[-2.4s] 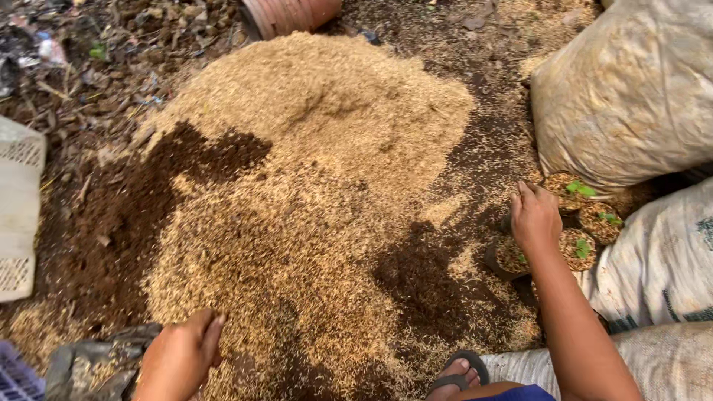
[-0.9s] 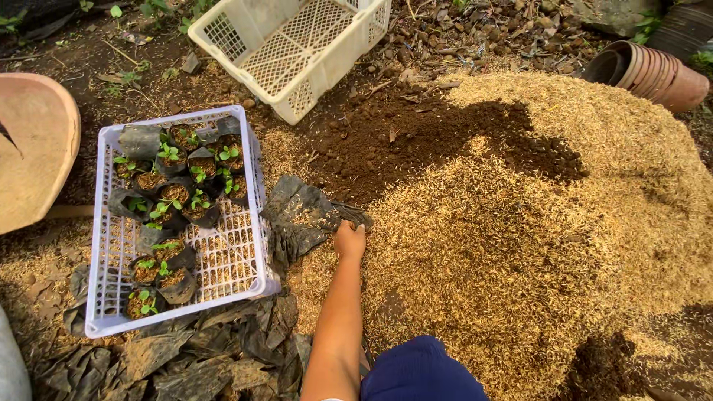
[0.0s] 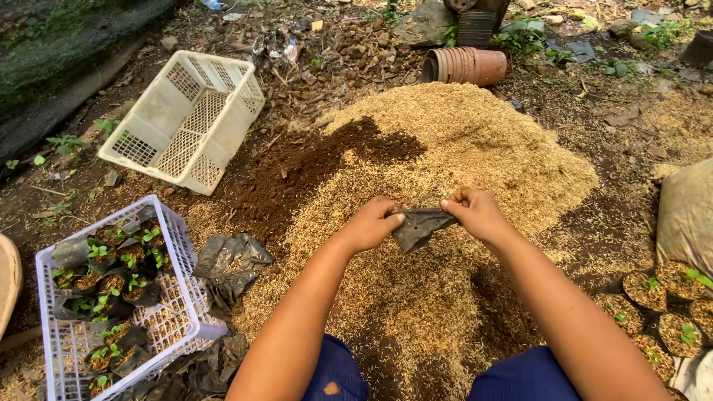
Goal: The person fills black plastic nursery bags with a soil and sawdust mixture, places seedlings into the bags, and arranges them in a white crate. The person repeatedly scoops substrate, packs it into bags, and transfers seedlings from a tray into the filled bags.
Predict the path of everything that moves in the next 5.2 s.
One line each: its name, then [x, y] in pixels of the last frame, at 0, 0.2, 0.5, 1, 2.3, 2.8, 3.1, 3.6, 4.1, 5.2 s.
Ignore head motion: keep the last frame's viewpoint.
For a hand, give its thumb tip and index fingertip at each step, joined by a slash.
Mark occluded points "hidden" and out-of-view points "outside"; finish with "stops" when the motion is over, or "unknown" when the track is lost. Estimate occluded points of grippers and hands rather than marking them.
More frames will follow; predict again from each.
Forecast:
black plastic nursery bag: [420, 225] [423, 221] [421, 215] [417, 211] [424, 206] [442, 210] [443, 210] [417, 233] [426, 223] [444, 230]
left hand: [403, 218]/[398, 221] [395, 210]/[392, 222] [394, 210]/[394, 221] [389, 208]/[389, 221] [388, 203]/[385, 196] [402, 204]/[397, 198] [393, 195]/[394, 208] [390, 210]/[388, 216] [395, 204]/[387, 201] [407, 215]/[412, 217]
right hand: [442, 203]/[449, 209] [452, 200]/[450, 210] [447, 211]/[447, 208] [436, 216]/[440, 213] [421, 244]/[421, 234] [437, 217]/[426, 225] [426, 241]/[419, 217] [422, 294]/[410, 248] [433, 226]/[422, 229] [431, 262]/[425, 238]

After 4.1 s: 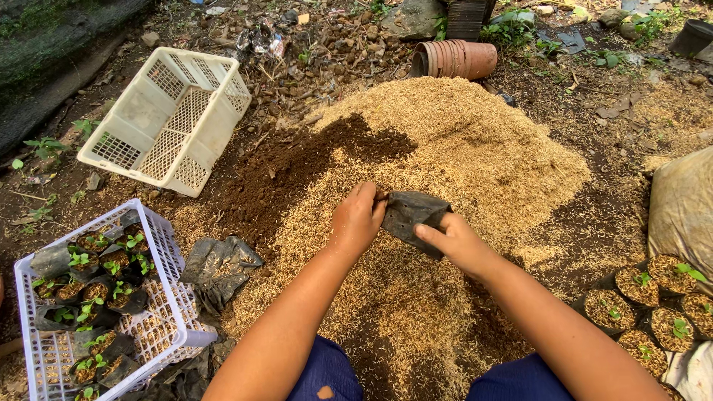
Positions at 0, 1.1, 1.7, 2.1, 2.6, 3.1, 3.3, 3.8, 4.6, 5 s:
black plastic nursery bag: [414, 219] [433, 226] [420, 224] [352, 240] [333, 265] [335, 259] [337, 264] [340, 272] [346, 270] [342, 275]
left hand: [382, 202]/[375, 199] [395, 212]/[400, 214] [404, 231]/[399, 217] [340, 218]/[341, 217] [314, 259]/[323, 251] [321, 269]/[326, 259] [323, 270]/[329, 258] [329, 277]/[332, 263] stops
right hand: [421, 222]/[411, 225] [420, 259]/[414, 235] [419, 252]/[419, 249] [413, 282]/[402, 265] [393, 348]/[389, 337] [421, 185]/[430, 172] [398, 224]/[408, 191] [414, 212]/[411, 190] [362, 260]/[370, 258] [407, 270]/[391, 248]

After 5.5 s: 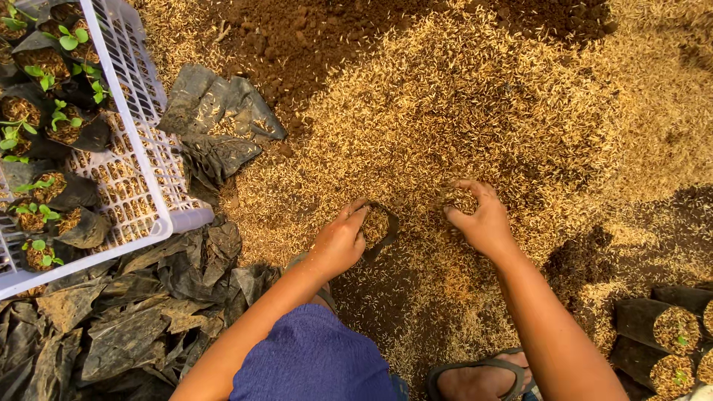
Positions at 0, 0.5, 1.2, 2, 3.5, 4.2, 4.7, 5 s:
left hand: [358, 233]/[367, 206] [357, 236]/[362, 206] [357, 237]/[354, 224] [355, 234]/[358, 211] [352, 222]/[348, 210] [350, 223]/[345, 196] [340, 230]/[338, 216] [364, 216]/[365, 204]
right hand: [446, 213]/[454, 186] [391, 228]/[394, 211] [417, 233]/[389, 205] [386, 196]/[377, 195] [353, 236]/[360, 226] [362, 264]/[362, 242] [386, 255]/[389, 242] [367, 245]/[372, 221]

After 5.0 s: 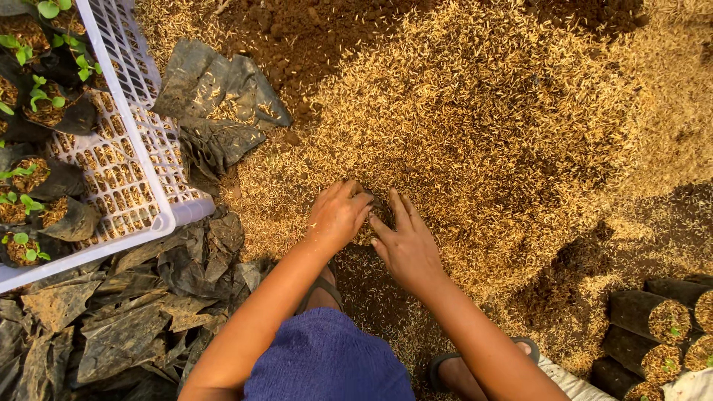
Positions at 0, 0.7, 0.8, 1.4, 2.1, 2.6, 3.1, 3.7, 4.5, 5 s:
black plastic nursery bag: [373, 219] [364, 223] [361, 228] [373, 222] [369, 226] [366, 223] [363, 218] [365, 264] stops
green seedling with soil root ball: [25, 247] [25, 247] [25, 247] [25, 247] [25, 247] [25, 247] [25, 247] [25, 247] outside [386, 381]
small black seedling polybag: [28, 251] [28, 251] [28, 251] [28, 251] [28, 251] [28, 251] [28, 251] [28, 251] outside outside
left hand: [368, 210]/[369, 197] [346, 208]/[342, 192] [345, 222]/[335, 202] [372, 209]/[376, 199] [361, 215]/[358, 193] [353, 254]/[359, 250] [350, 253]/[356, 251] [239, 234]/[231, 208] [44, 235]/[44, 225] outside
right hand: [372, 241]/[375, 216] [372, 243]/[392, 221] [374, 238]/[384, 217] [372, 235]/[377, 214] [435, 185]/[444, 154] [423, 204]/[422, 192] [384, 241]/[370, 226] [441, 219]/[438, 202] [488, 217]/[490, 202] [475, 330]/[478, 252]

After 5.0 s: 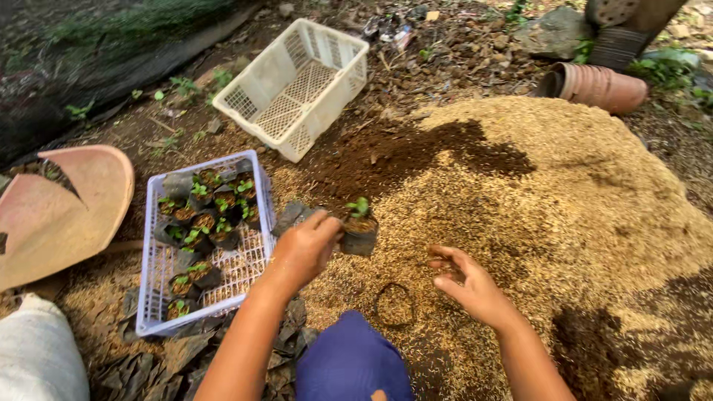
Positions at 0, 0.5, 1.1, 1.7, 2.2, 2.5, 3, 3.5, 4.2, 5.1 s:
green seedling with soil root ball: [359, 215] [552, 252] [537, 266] [525, 257] [526, 260] [531, 250] [543, 231] [585, 326] [586, 350] [642, 366]
small black seedling polybag: [358, 236] [534, 254] [513, 246] [499, 236] [501, 239] [502, 235] [521, 231] [565, 321] [579, 354] [616, 358]
left hand: [335, 238]/[336, 229] [513, 249]/[495, 223] [531, 275]/[509, 208] [522, 255]/[492, 208] [516, 255]/[490, 216] [515, 243]/[492, 215] [521, 223]/[502, 220] [565, 303]/[552, 305] [556, 319]/[568, 343] [582, 333]/[576, 347]
right hand: [436, 282]/[438, 249] [498, 267]/[531, 236] [554, 267]/[518, 248] [521, 262]/[509, 248] [512, 263]/[517, 257] [548, 262]/[550, 256] outside [556, 359]/[556, 322] [570, 373]/[597, 329] [616, 375]/[641, 330]

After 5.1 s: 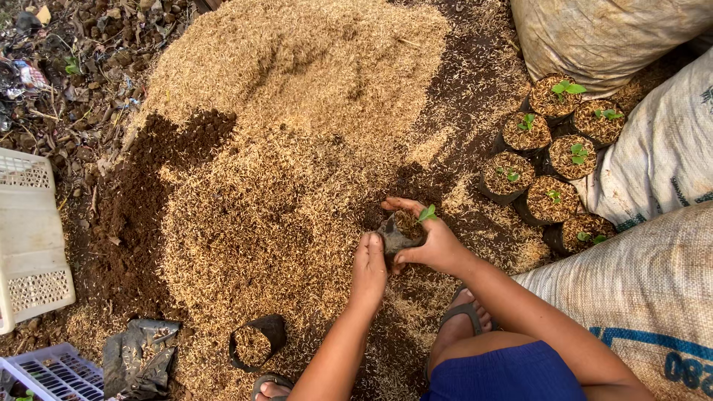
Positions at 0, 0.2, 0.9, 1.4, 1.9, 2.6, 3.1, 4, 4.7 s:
green seedling with soil root ball: [416, 221] [432, 213] hidden hidden hidden hidden hidden hidden [468, 206]
small black seedling polybag: [399, 234] [408, 225] [423, 237] [442, 224] [446, 224] [450, 213] [454, 207] outside hidden
left hand: [373, 234]/[389, 241] [390, 243]/[388, 231] [412, 246]/[401, 250] [439, 234]/[418, 209] [443, 237]/[429, 228] [449, 212]/[441, 212] [452, 203]/[444, 206] outside [297, 368]/[286, 341]
right hand: [390, 261]/[391, 197] [422, 228]/[405, 196] [447, 212]/[405, 224] [468, 204]/[429, 211] [471, 203]/[427, 208] [479, 203]/[438, 201] [485, 201]/[438, 193] [415, 202]/[406, 205] [459, 207]/[453, 196]

